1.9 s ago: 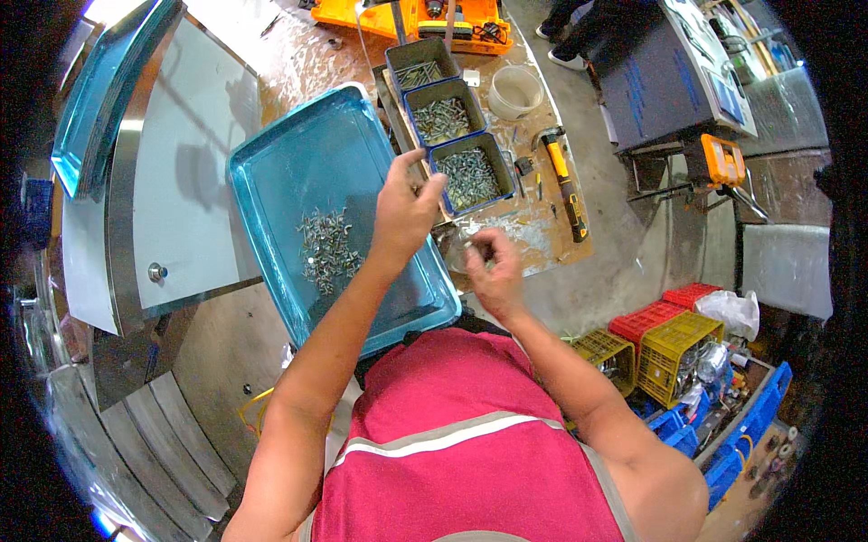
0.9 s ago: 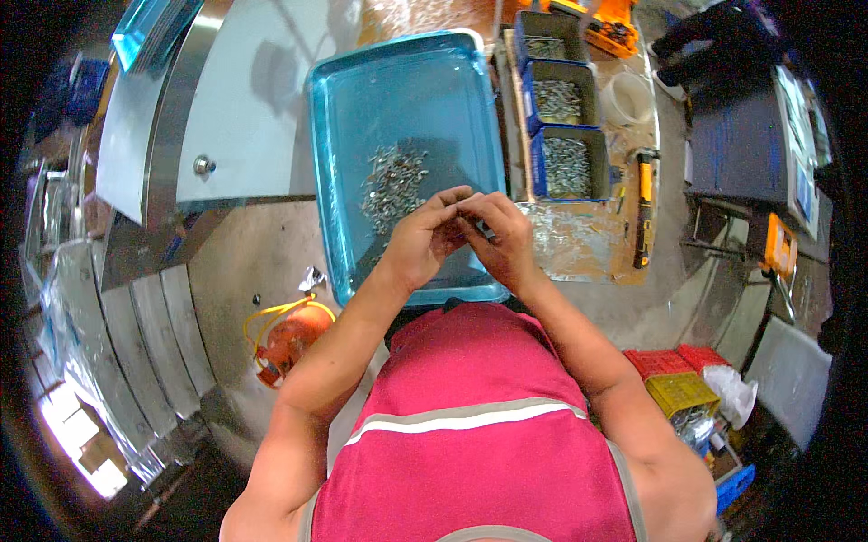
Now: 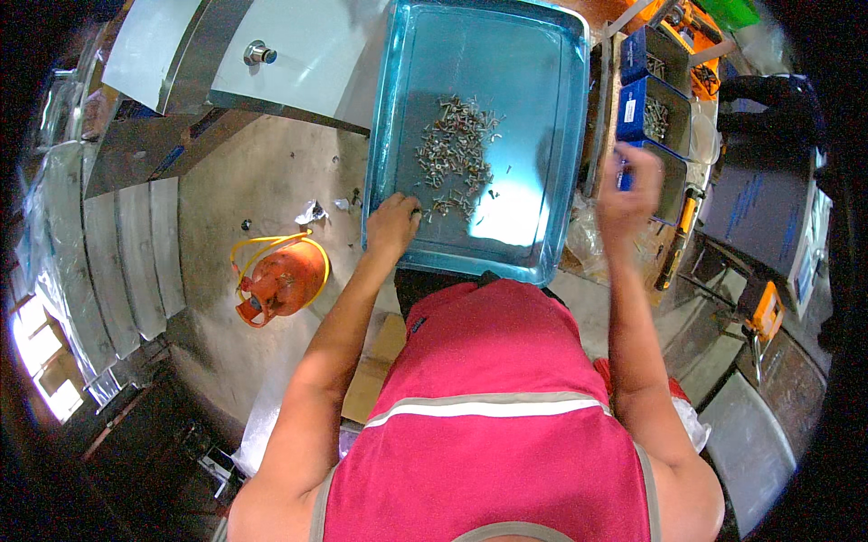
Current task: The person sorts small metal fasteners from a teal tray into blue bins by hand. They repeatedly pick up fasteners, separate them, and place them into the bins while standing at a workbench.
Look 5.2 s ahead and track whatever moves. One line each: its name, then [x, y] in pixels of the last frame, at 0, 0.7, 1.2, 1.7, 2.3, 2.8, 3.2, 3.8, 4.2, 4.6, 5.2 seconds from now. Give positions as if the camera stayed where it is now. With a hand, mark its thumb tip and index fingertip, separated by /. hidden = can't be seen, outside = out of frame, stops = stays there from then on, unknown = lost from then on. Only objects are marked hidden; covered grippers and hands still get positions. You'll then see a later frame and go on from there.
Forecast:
small metal fastener: hidden hidden hidden [645, 223] [680, 180] [672, 101] [670, 109] [643, 97] hidden hidden hidden
left hand: [416, 217]/[415, 206] [388, 207]/[395, 200] [415, 178]/[420, 175] [647, 115]/[643, 95] [466, 195]/[463, 187] [410, 211]/[408, 203] [406, 211]/[403, 205] [410, 202]/[407, 196] [412, 204]/[409, 198] [427, 202]/[424, 193] [413, 196]/[412, 194]
right hand: [608, 160]/[614, 150] [433, 228]/[430, 222] [416, 227]/[421, 223] [652, 221]/[647, 215] [690, 177]/[686, 170] [671, 106]/[672, 105] [672, 109]/[673, 108] [650, 108]/[650, 105] [647, 97]/[648, 97] [675, 158]/[681, 159] [464, 201]/[460, 194]

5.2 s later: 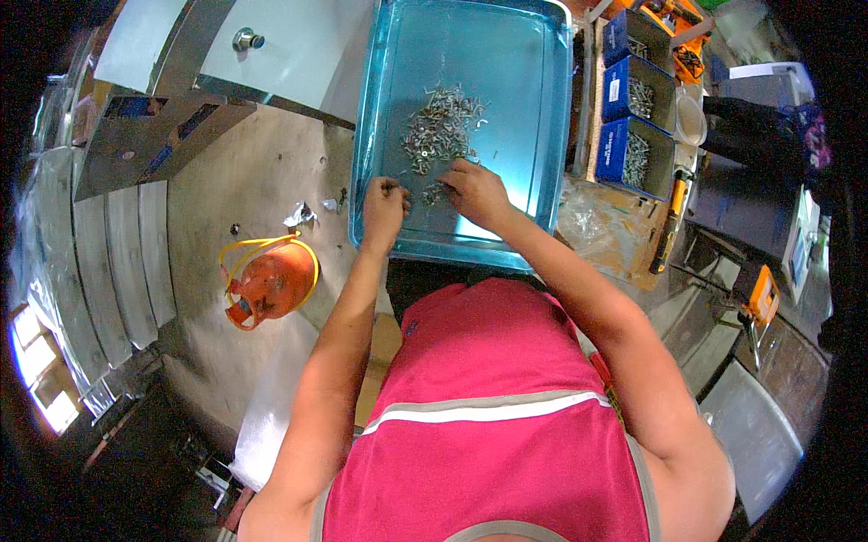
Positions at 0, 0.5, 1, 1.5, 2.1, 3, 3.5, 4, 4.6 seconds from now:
bunch of small metal fasteners: hidden hidden [489, 185] [473, 195] [477, 185] [499, 191] [472, 198] hidden hidden
bunch of small metal fasteners: hidden hidden [403, 196] [404, 203] [405, 212] [428, 212] [411, 203] [392, 194] [425, 190]
left hand: [400, 186]/[399, 185] [421, 197]/[416, 188] [398, 185]/[405, 186] [440, 197]/[437, 188] [400, 197]/[406, 201] [432, 209]/[441, 210] [456, 194]/[448, 188] [390, 173]/[403, 185] [434, 192]/[423, 185]
right hand: [452, 188]/[447, 181] [445, 194]/[448, 192] [477, 191]/[478, 186] [471, 195]/[471, 187] [471, 192]/[469, 186] [488, 174]/[483, 181] [470, 201]/[473, 195] [473, 205]/[476, 200] [463, 200]/[464, 194]

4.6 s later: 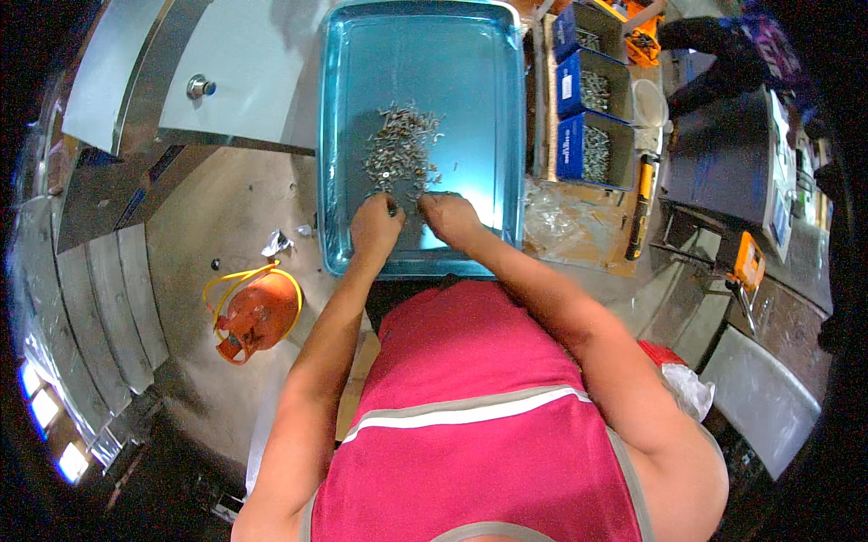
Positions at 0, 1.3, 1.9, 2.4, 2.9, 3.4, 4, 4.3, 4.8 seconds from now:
bunch of small metal fasteners: hidden hidden hidden hidden [464, 176] [467, 173] [470, 168] [480, 174] [498, 186]
left hand: [401, 210]/[389, 204] [363, 173]/[374, 170] [427, 171]/[420, 161] [384, 201]/[389, 199] [408, 179]/[401, 178] [395, 164]/[397, 164] [426, 164]/[424, 154] [417, 152]/[414, 149] [444, 184]/[437, 172]
right hand: [429, 214]/[430, 208] [579, 168]/[560, 169] [523, 168]/[524, 156] [435, 171]/[432, 163] [463, 164]/[457, 163] [422, 174]/[431, 165] [461, 171]/[463, 163] [440, 158]/[445, 154] [501, 176]/[491, 181]

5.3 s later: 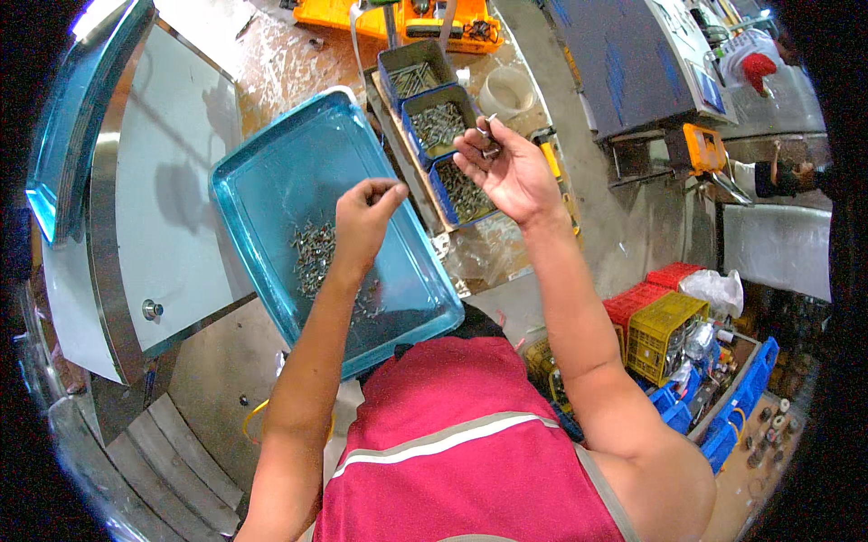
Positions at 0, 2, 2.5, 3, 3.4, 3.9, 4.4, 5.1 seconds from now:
left hand: [399, 191]/[396, 192] [355, 279]/[354, 270] [349, 274]/[346, 266] [359, 251]/[358, 244] [362, 275]/[361, 272] [400, 192]/[390, 184] [339, 257]/[334, 250] [349, 283]/[353, 278]
right hand: [499, 124]/[480, 125] [378, 263]/[383, 257] [366, 272]/[368, 265] [383, 265]/[386, 259] [469, 133]/[477, 127] [454, 251]/[454, 242] [392, 285]/[389, 277] [386, 287]/[390, 278]

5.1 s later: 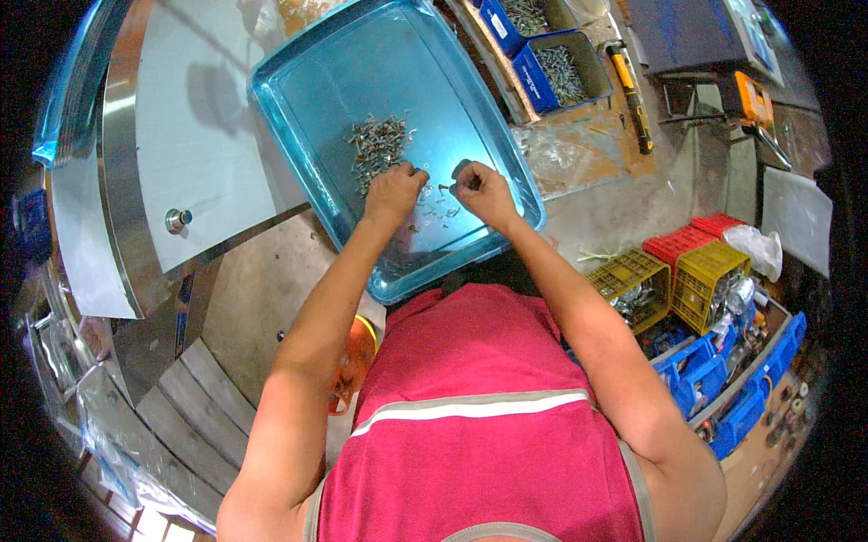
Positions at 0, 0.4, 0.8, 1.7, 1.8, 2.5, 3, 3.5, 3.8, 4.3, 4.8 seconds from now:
bunch of small metal fasteners: hidden hidden hidden hidden hidden [461, 195] [456, 202] [479, 205] [461, 197] hidden hidden
left hand: [414, 184]/[417, 180] [404, 179]/[404, 175] [568, 62]/[563, 50] [415, 193]/[412, 184] [420, 192]/[418, 182] [399, 199]/[400, 191] [395, 188]/[399, 188] [411, 189]/[406, 181] [387, 188]/[397, 189] [421, 197]/[416, 191] [394, 197]/[396, 201]
right hand: [457, 189]/[460, 179] [476, 189]/[485, 177] [506, 187]/[509, 178] [460, 160]/[459, 147] [448, 188]/[443, 174] [459, 192]/[457, 179] [459, 198]/[456, 185] [471, 196]/[467, 192] [451, 201]/[452, 196] [439, 202]/[442, 196] [437, 205]/[438, 196]

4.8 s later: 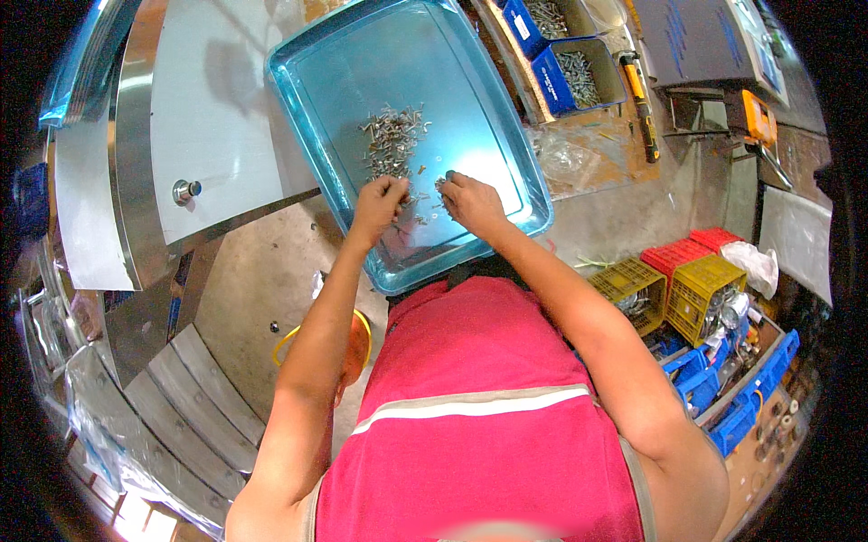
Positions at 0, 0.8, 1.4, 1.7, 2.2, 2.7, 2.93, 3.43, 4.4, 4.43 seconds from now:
bunch of small metal fasteners: hidden hidden [456, 191] [463, 193] [473, 197] [513, 186] [484, 197] [471, 200] [584, 198] [593, 186]
left hand: [404, 187]/[406, 191] [425, 190]/[422, 187] [444, 193]/[439, 190] [432, 208]/[427, 203] [458, 204]/[454, 195] [432, 204]/[433, 200] [457, 200]/[453, 193] [457, 214]/[444, 205] [560, 76]/[564, 62] [544, 77]/[548, 63]
right hand: [446, 199]/[447, 190] [475, 168]/[479, 164] [458, 170]/[448, 179] [458, 182]/[455, 175] [475, 177]/[469, 187] [512, 167]/[498, 187] [483, 176]/[474, 194] [465, 206]/[464, 200] [575, 181]/[560, 182] [589, 169]/[573, 168]

